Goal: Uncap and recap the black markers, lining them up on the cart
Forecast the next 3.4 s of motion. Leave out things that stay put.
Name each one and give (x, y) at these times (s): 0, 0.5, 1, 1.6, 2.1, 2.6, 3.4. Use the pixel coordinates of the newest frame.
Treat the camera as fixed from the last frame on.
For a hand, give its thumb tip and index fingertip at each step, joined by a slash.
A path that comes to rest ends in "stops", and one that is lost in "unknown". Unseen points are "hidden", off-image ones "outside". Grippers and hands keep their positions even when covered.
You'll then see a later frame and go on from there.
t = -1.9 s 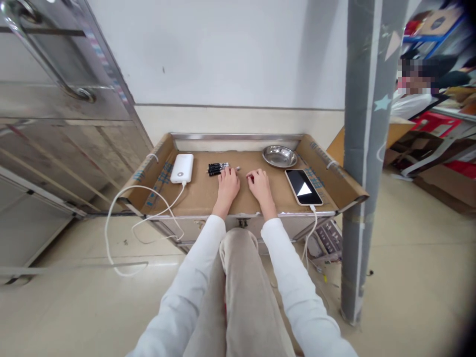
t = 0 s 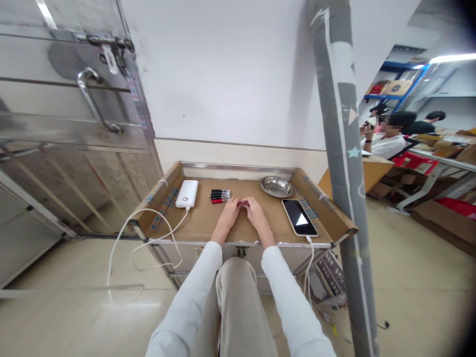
red marker: (219, 201) (217, 202) (240, 203) (242, 200) (213, 205) (216, 201) (216, 201)
left hand: (240, 205)/(242, 205) (232, 203)/(235, 198) (238, 205)/(237, 204) (240, 203)/(240, 201) (222, 204)/(223, 201) (237, 206)/(241, 206) (238, 207)/(241, 207)

